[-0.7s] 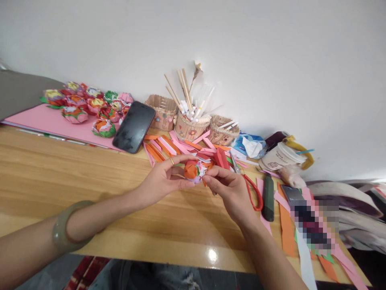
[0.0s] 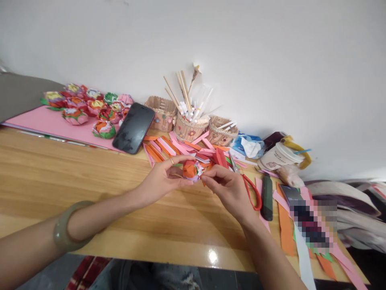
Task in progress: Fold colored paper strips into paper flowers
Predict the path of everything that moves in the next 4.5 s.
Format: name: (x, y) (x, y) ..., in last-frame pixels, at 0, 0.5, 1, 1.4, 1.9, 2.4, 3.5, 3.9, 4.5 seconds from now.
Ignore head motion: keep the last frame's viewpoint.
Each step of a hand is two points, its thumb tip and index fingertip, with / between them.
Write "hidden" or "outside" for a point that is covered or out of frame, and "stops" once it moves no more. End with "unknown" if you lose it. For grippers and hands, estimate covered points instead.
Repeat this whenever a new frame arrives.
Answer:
multicolored folded paper flower: (193, 171) (194, 175) (194, 173) (194, 176) (190, 172) (192, 172) (192, 175) (193, 179) (193, 179)
left hand: (194, 182)/(195, 159) (195, 188)/(197, 164) (194, 186)/(197, 163) (194, 187)/(198, 165) (191, 174)/(193, 161) (193, 179)/(195, 160) (191, 170)/(196, 164) (192, 174)/(198, 171) (192, 175)/(198, 170)
right hand: (201, 177)/(202, 183) (199, 183)/(202, 185) (200, 182)/(200, 183) (196, 187)/(202, 188) (209, 175)/(205, 175) (205, 173)/(203, 180) (201, 176)/(201, 179) (200, 175)/(199, 178) (200, 178)/(200, 182)

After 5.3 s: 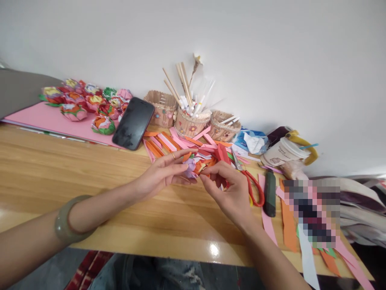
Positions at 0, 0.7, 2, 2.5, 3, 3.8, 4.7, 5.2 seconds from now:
left hand: (190, 166)/(196, 151) (193, 176)/(193, 160) (194, 172)/(201, 154) (194, 174)/(197, 157) (195, 175)/(196, 157) (194, 183)/(194, 155) (196, 185)/(196, 156) (195, 183)/(194, 159)
right hand: (203, 175)/(200, 178) (199, 180)/(195, 185) (214, 176)/(211, 181) (202, 179)/(200, 181) (203, 176)/(199, 178) stops

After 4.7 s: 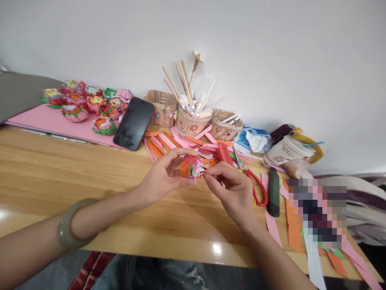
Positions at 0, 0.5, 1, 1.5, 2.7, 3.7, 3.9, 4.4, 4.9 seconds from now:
multicolored folded paper flower: (192, 168) (193, 169) (193, 168) (193, 169) (190, 177) (192, 173) stops
left hand: (198, 185)/(197, 156) (197, 183)/(195, 159) (196, 178)/(194, 157) (197, 181)/(196, 159) (187, 156)/(202, 162) (192, 165)/(196, 170) (190, 164)/(198, 161) (193, 165)/(197, 163) (187, 154)/(196, 167)
right hand: (205, 175)/(203, 179) (207, 175)/(202, 178) (207, 171)/(207, 187) (203, 172)/(202, 180) (201, 181)/(199, 183) (207, 176)/(201, 174) (205, 172)/(200, 177) (201, 176)/(201, 177) (211, 171)/(205, 168)

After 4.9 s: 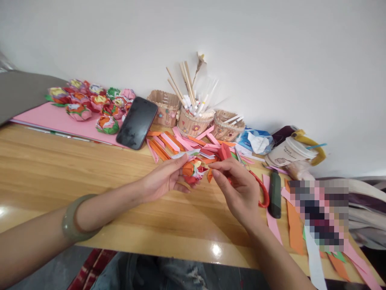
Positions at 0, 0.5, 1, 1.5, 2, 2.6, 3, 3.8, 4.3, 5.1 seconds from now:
multicolored folded paper flower: (194, 172) (188, 178) (185, 185) (189, 182) (190, 177) stops
left hand: (190, 154)/(198, 167) (189, 154)/(193, 186) (195, 162)/(194, 191) (190, 154)/(201, 183) (196, 164)/(195, 174) (197, 165)/(196, 173) (197, 163)/(194, 172) (198, 168)/(198, 173) (199, 168)/(199, 173) (197, 165)/(194, 173)
right hand: (213, 171)/(207, 168) (205, 185)/(198, 184) (199, 193)/(195, 192) (199, 191)/(194, 191) (203, 178)/(198, 182) (203, 180)/(197, 180) (201, 175)/(193, 181) (203, 180)/(196, 181) (201, 180)/(196, 184) (201, 177)/(194, 180)

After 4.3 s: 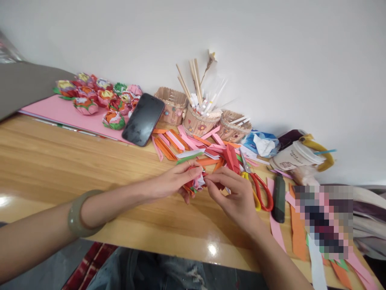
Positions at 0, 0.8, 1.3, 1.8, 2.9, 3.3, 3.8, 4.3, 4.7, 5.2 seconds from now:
left hand: (206, 168)/(204, 173) (204, 166)/(199, 173) (205, 166)/(201, 173) (205, 168)/(199, 177) (203, 167)/(197, 171) (202, 165)/(199, 173) (200, 165)/(206, 162) (197, 162)/(208, 159) (200, 164)/(207, 161) (201, 164)/(201, 159)
right hand: (207, 180)/(202, 184) (207, 177)/(200, 180) (210, 179)/(200, 177) (207, 182)/(200, 187) (201, 177)/(198, 181) (207, 174)/(203, 183) (219, 178)/(213, 176) (219, 180)/(216, 178) (211, 180)/(206, 178) (204, 179)/(201, 180)

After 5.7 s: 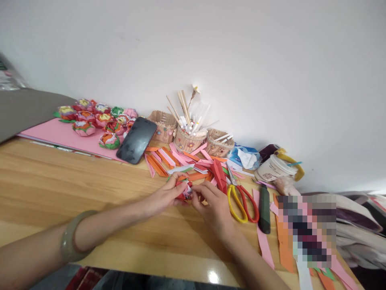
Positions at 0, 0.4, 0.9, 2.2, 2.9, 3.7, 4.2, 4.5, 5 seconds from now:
left hand: (188, 181)/(189, 180) (189, 182)/(188, 181) (190, 182)/(187, 180) (194, 186)/(190, 185) (192, 183)/(189, 183) (188, 178)/(185, 175) (183, 175)/(186, 171) (184, 174)/(186, 173) (188, 182)/(190, 174)
right hand: (195, 191)/(188, 192) (195, 191)/(189, 194) (189, 191)/(187, 198) (185, 199)/(187, 202) (189, 195)/(186, 199) (194, 188)/(190, 189) (196, 193)/(187, 184) (195, 192)/(188, 190) (190, 190)/(187, 193)

